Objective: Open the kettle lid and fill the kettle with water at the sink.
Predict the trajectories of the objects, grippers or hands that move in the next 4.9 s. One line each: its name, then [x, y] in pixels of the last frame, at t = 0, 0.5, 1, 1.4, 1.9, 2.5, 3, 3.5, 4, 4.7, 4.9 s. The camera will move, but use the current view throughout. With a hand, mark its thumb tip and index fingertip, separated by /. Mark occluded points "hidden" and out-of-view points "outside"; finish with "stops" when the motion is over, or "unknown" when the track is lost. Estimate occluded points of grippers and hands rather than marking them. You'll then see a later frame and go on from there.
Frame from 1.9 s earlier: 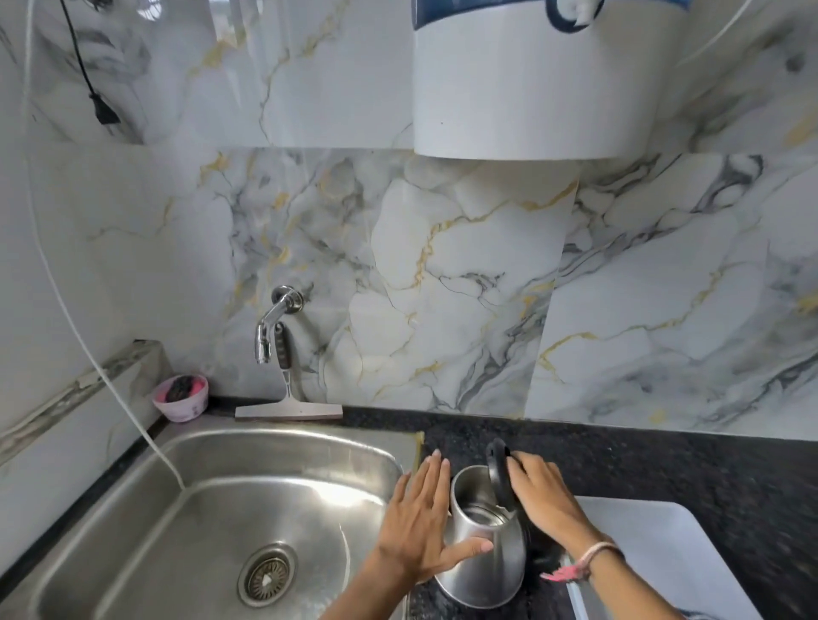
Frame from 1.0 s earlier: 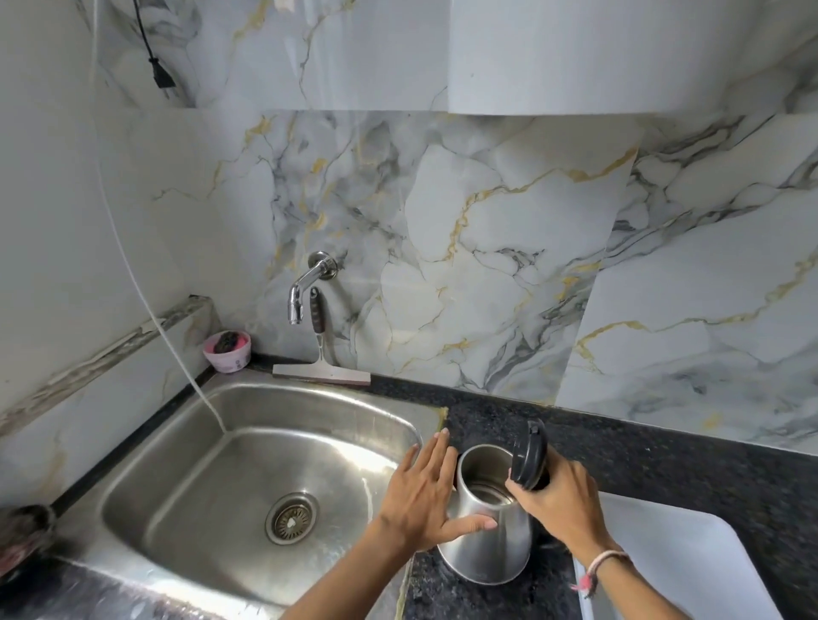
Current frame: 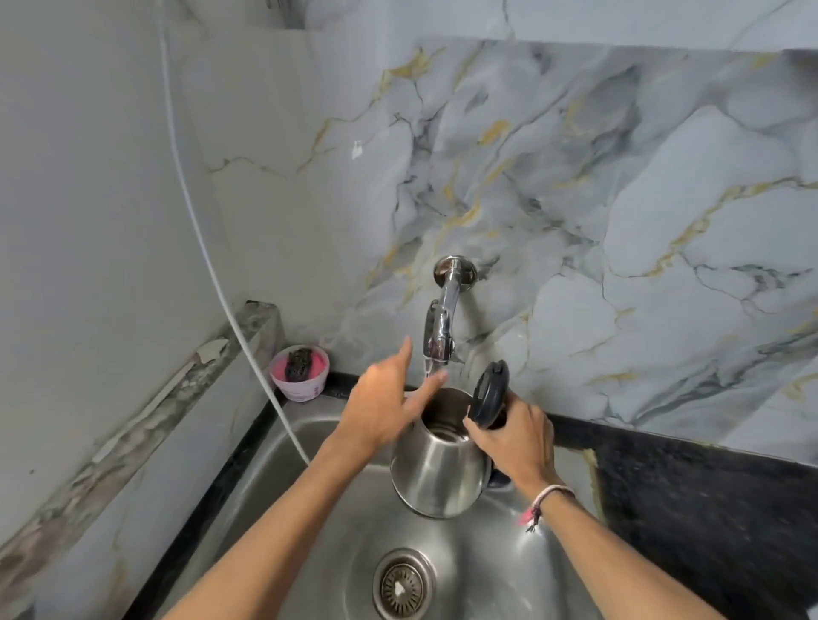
steel kettle with black lid and handle: [444, 454] [457, 421] [468, 423] [460, 422] [453, 427] [450, 433] [449, 437] [446, 440] [447, 440] [571, 524] [675, 590]
left hand: [449, 369]/[414, 351] [447, 345]/[429, 353] [444, 346]/[442, 346] [441, 345]/[444, 344] [441, 346]/[447, 345] [443, 349]/[449, 335] [441, 349]/[444, 335] [441, 351]/[440, 336] [452, 352]/[443, 338] [571, 525]/[519, 432] [675, 602]/[607, 497]
right hand: [464, 416]/[486, 405] [463, 388]/[486, 382] [481, 388]/[499, 384] [476, 388]/[495, 383] [467, 390]/[488, 385] [465, 395]/[486, 391] [460, 396]/[482, 393] [458, 397]/[480, 394] [458, 398]/[481, 395] [595, 483]/[615, 469] [708, 549]/[724, 530]

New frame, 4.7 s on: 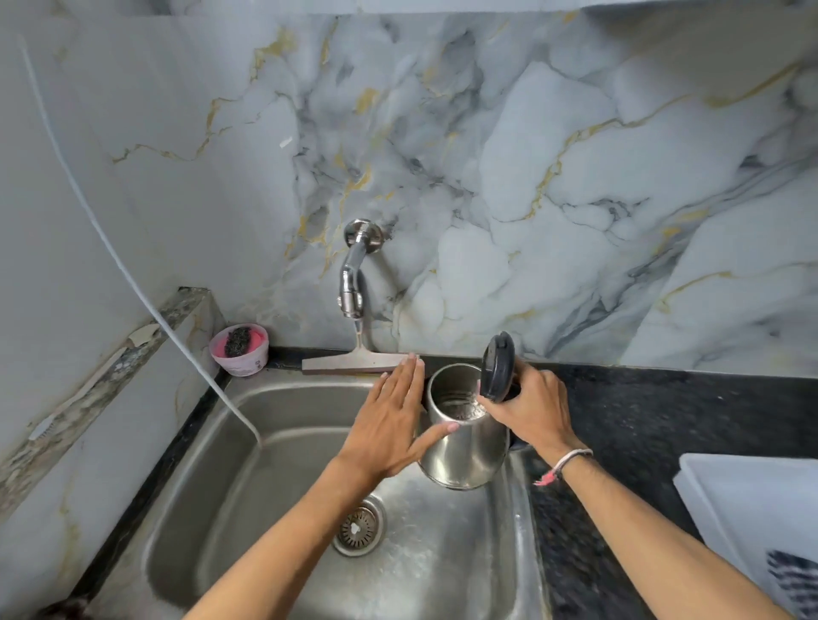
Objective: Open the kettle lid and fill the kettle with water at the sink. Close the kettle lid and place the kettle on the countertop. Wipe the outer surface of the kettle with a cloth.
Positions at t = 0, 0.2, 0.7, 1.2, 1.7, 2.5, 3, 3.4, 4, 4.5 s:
steel kettle with black lid and handle: [464, 430] [539, 464] [630, 518] [638, 525] [638, 525] [638, 525] [638, 525] [626, 511] [629, 506] [622, 513]
dark and white striped cloth: [795, 582] [795, 582] [795, 582] [795, 582] [795, 582] outside [598, 607] [570, 505] [622, 533] [547, 522]
left hand: [452, 425]/[418, 362] [534, 470]/[492, 404] [639, 516]/[588, 447] [603, 430]/[565, 401] [711, 448]/[677, 422] outside outside/[595, 586] [557, 481]/[542, 455] [590, 510]/[557, 485] [550, 521]/[563, 513]
right hand: [478, 392]/[498, 381] [562, 428]/[580, 414] [685, 510]/[662, 442] [638, 422]/[617, 404] [758, 456]/[726, 438] outside [605, 446]/[577, 428] [594, 444]/[564, 405] [596, 442]/[567, 394] [593, 441]/[565, 393]

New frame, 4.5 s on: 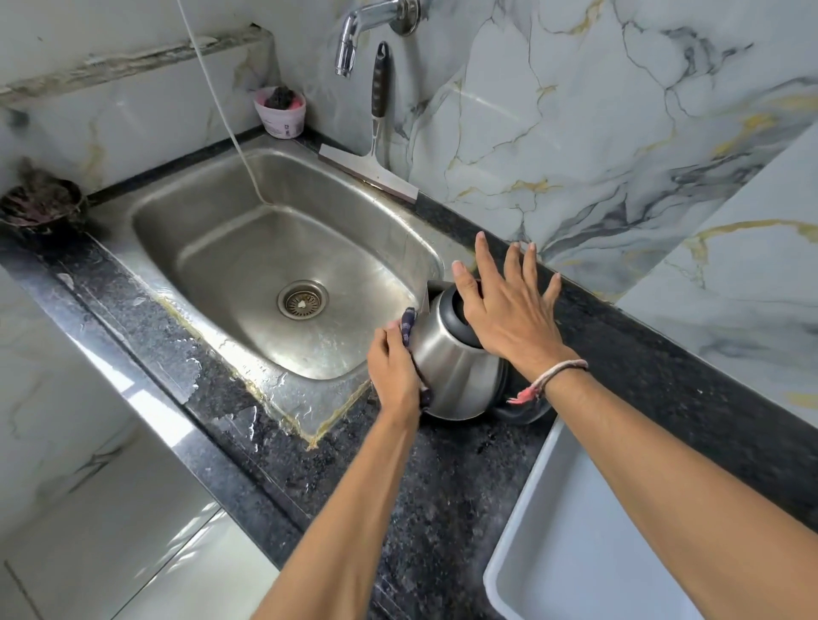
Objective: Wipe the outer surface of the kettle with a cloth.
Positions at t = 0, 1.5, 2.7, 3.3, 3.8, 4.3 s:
steel kettle with black lid and handle: [456, 358] [450, 339] [449, 332] [436, 320] [448, 308] [447, 295]
dark and white striped cloth: [412, 352] [412, 270] [389, 310] [382, 283] [420, 357] [585, 426]
left hand: [394, 329]/[414, 336] [443, 259]/[458, 269] [413, 294]/[428, 306] [457, 274]/[470, 293] [415, 345]/[399, 327] [527, 273]/[561, 347]
right hand: [460, 269]/[484, 236] [485, 255]/[501, 219] [453, 272]/[487, 267] [465, 259]/[507, 232] [473, 238]/[520, 234] [554, 317]/[549, 334]

